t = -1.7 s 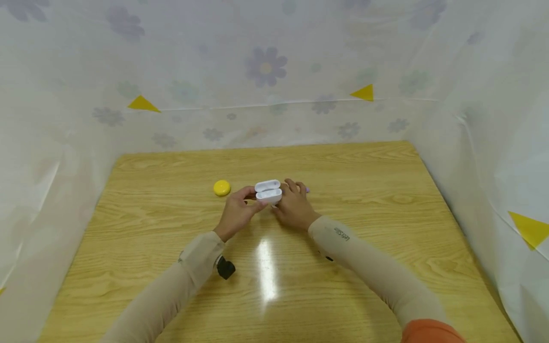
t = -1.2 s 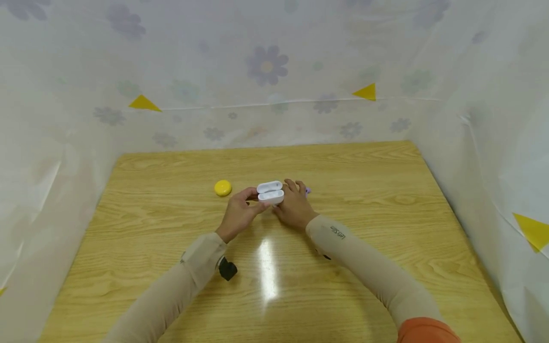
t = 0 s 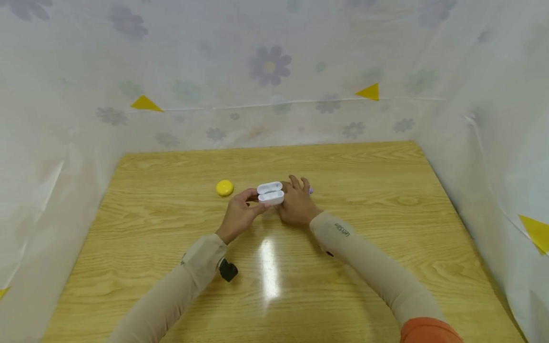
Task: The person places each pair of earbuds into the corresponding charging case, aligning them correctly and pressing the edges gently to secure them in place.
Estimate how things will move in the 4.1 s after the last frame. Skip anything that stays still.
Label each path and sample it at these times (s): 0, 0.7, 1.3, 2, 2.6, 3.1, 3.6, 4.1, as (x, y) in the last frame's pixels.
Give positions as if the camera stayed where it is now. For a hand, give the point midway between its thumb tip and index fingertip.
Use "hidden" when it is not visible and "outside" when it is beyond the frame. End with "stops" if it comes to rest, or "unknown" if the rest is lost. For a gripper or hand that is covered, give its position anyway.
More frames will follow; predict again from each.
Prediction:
white earbud: hidden hidden (291, 174) (272, 183) (269, 192) (269, 194) stops
right hand: (277, 197) (279, 197) (295, 177) (277, 187) (274, 196) stops

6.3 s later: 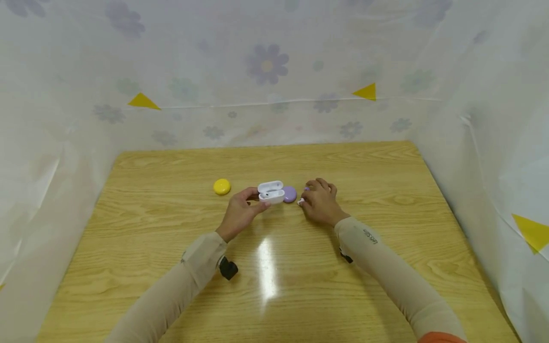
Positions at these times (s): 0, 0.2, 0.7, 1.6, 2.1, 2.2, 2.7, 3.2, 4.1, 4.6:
white earbud: (301, 201) (301, 200) (299, 179) (279, 188) (281, 192) (282, 191) (281, 192) (283, 193) hidden hidden
right hand: (303, 202) (304, 201) (302, 181) (282, 189) (284, 192) (284, 192) (284, 187) (282, 191) (281, 195) (290, 192)

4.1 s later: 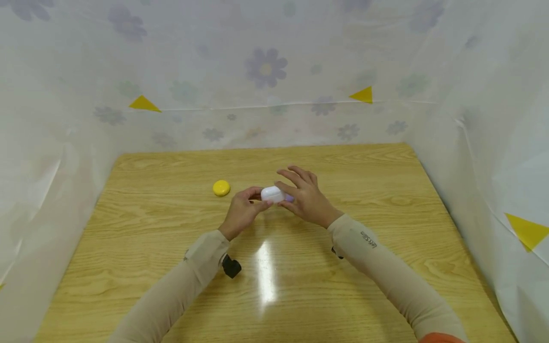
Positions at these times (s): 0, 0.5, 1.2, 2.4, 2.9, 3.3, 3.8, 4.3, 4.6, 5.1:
white charging case: (272, 194) (268, 191) (253, 184) stops
left hand: (273, 197) (266, 193) (251, 187) (248, 185) (249, 200) (261, 215) (264, 216) (275, 206) (280, 204) (283, 200)
right hand: (279, 195) (288, 192) (301, 195) (301, 196) (293, 196) (289, 198) (291, 197) (290, 200) (286, 204) (286, 202)

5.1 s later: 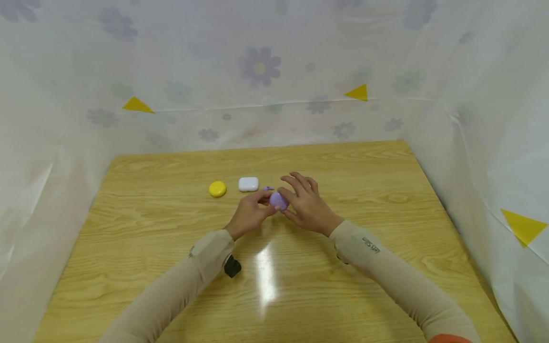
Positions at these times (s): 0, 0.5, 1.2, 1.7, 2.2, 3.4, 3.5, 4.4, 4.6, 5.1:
left hand: (280, 201) (277, 198) (279, 199) (279, 199) (280, 200) (280, 202) (280, 202) (272, 201) (270, 202) (269, 207)
right hand: (283, 202) (289, 192) (282, 198) (283, 198) (284, 195) (285, 194) (285, 195) (284, 177) (279, 179) (275, 185)

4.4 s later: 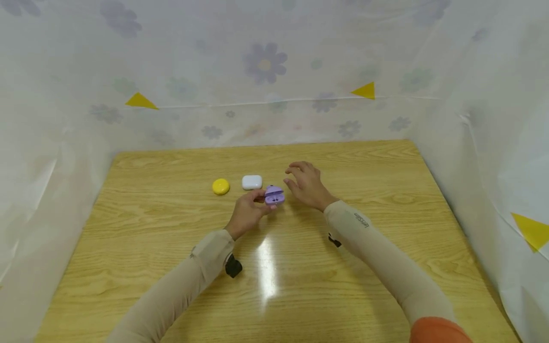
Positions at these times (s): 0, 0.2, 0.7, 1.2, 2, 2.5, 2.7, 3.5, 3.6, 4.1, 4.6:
purple earbud: (271, 186) (271, 186) (271, 186) (271, 186) (269, 186) (268, 186) (269, 187) (273, 182) (274, 181) (278, 176) (283, 168)
right hand: (288, 176) (283, 178) (278, 184) (270, 186) (269, 187) (269, 187) (269, 188) (273, 185) (274, 184) (278, 179) (283, 171)

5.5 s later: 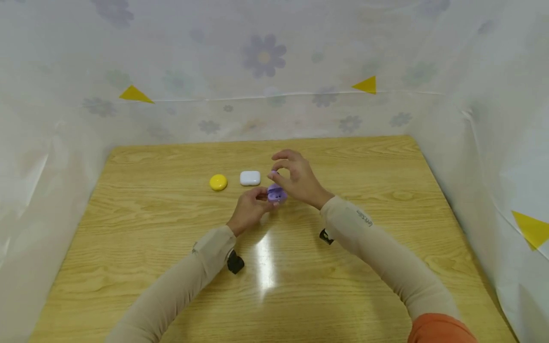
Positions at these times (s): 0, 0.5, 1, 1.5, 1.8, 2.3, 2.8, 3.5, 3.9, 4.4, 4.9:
purple earbud: (273, 174) (272, 181) (272, 180) (272, 182) (272, 184) (273, 186) (274, 187) (273, 190) stops
right hand: (274, 175) (272, 181) (272, 180) (272, 181) (272, 184) (274, 185) (275, 187) (275, 191) (276, 189) (295, 161) (307, 168)

